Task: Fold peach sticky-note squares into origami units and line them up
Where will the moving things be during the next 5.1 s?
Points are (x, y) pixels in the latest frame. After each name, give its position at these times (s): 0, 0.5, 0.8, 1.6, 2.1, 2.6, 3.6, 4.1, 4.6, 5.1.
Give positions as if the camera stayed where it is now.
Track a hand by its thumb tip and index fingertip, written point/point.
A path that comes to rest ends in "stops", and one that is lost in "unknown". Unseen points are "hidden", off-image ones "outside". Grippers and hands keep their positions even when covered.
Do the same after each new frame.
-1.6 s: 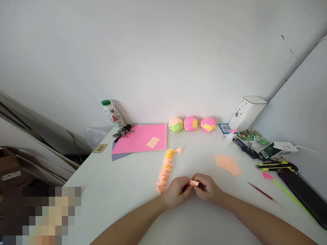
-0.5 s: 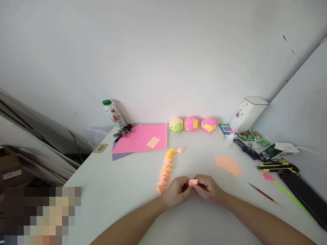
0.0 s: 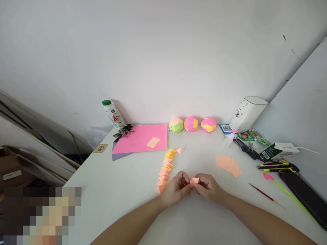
folded peach origami unit: (194, 181) (194, 184) (193, 183) (192, 181) (191, 178) (191, 177) (191, 169) (181, 153) stops
left hand: (193, 186)/(187, 183) (191, 181)/(192, 183) (192, 180)/(192, 184) (191, 177)/(188, 181) (189, 175)/(187, 176) (188, 175)/(186, 174) unknown
right hand: (195, 184)/(200, 190) (198, 184)/(193, 184) (196, 182)/(194, 185) (196, 181)/(196, 185) (195, 179)/(194, 182) (195, 178)/(193, 181) (194, 168)/(194, 170) (184, 153)/(183, 153) (186, 154)/(184, 152) (220, 165)/(222, 166)

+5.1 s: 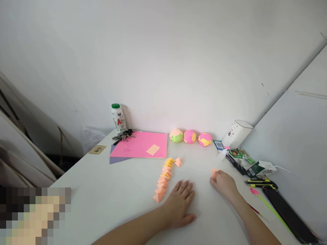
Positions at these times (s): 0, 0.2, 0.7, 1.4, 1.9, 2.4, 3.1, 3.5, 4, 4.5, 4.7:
peach sticky-note square: hidden hidden hidden (215, 172) (186, 190) (189, 187) stops
left hand: (197, 218)/(197, 192) (196, 218)/(197, 192) (196, 218)/(196, 193) (196, 210)/(197, 195) (186, 180)/(186, 182) (188, 183)/(189, 187) (191, 187)/(187, 190) stops
right hand: (213, 177)/(215, 179) (215, 177)/(215, 179) (217, 178)/(214, 178) (215, 172)/(210, 171) (194, 194)/(188, 196) (192, 186)/(195, 195) (192, 187)/(191, 194) stops

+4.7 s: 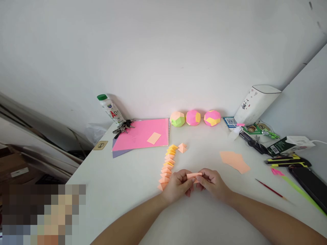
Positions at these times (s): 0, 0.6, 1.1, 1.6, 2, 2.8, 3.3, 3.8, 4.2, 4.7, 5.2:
left hand: (195, 178)/(194, 180) (195, 178)/(194, 180) (195, 177)/(194, 181) (196, 180)/(194, 184) (197, 181)/(194, 189) (196, 184)/(190, 188) (197, 183)/(190, 190) (196, 183)/(190, 189) (196, 181)/(190, 186) (195, 185)/(190, 189) (194, 177)/(191, 174)
right hand: (197, 176)/(198, 183) (197, 176)/(199, 183) (198, 174)/(200, 184) (199, 174)/(201, 184) (199, 174)/(200, 184) (200, 174)/(202, 184) (196, 184)/(197, 185) (200, 185)/(200, 186) (203, 178)/(206, 180) (198, 185)/(197, 187) (197, 181)/(200, 184)

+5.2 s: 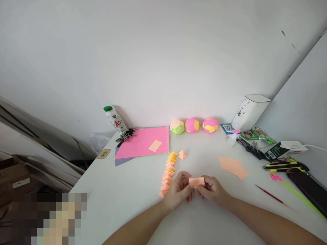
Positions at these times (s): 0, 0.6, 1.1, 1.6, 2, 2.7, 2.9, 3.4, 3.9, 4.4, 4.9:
left hand: (194, 183)/(191, 181) (195, 185)/(191, 190) (193, 182)/(187, 186) (191, 179)/(191, 184) (195, 185)/(194, 181) (193, 179)/(188, 187) (193, 179)/(190, 187) (192, 177)/(193, 185) (190, 175)/(192, 182) (192, 178)/(195, 186) (196, 182)/(197, 186)
right hand: (197, 187)/(199, 190) (200, 185)/(206, 189) (197, 183)/(199, 187) (196, 184)/(200, 187) (197, 187)/(199, 186) (203, 181)/(205, 187) (200, 181)/(200, 183) (203, 181)/(196, 180) (198, 189)/(192, 183) (197, 186)/(197, 190) (197, 184)/(199, 188)

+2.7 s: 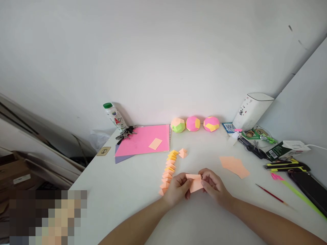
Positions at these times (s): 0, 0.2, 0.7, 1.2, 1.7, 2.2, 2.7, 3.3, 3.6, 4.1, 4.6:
left hand: (193, 178)/(189, 185) (193, 178)/(190, 185) (193, 175)/(194, 183) (191, 174)/(192, 181) (193, 177)/(195, 185) (197, 181)/(197, 185) (196, 181)/(196, 186) (194, 177)/(195, 183) (194, 178)/(197, 185) (194, 178)/(197, 186) (197, 182)/(198, 189)
right hand: (203, 180)/(206, 186) (200, 180)/(200, 181) (203, 180)/(196, 178) (198, 187)/(193, 182) (197, 184)/(198, 189) (197, 182)/(199, 187) (198, 182)/(199, 187) (197, 180)/(198, 183) (197, 180)/(200, 189) stops

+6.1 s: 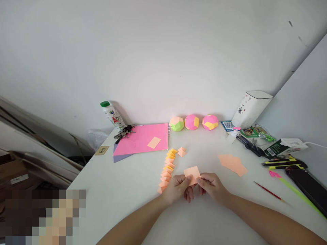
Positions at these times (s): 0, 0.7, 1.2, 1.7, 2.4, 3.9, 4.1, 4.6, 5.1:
peach sticky-note square: (193, 175) (192, 177) (194, 182) (190, 177) (194, 181) (194, 178) (195, 181) stops
left hand: (192, 174)/(192, 192) (195, 180)/(194, 186) (195, 187)/(192, 190) (193, 184)/(192, 186) (194, 188)/(193, 189) (191, 175)/(190, 177) (191, 175)/(192, 182) (188, 171)/(189, 175) (198, 191)/(196, 179)
right hand: (197, 178)/(196, 189) (195, 180)/(194, 186) (197, 187)/(197, 189) (202, 178)/(203, 181) (196, 183)/(199, 188) (201, 174)/(205, 180) (197, 178)/(199, 178) (195, 182)/(199, 187) (194, 185)/(200, 187)

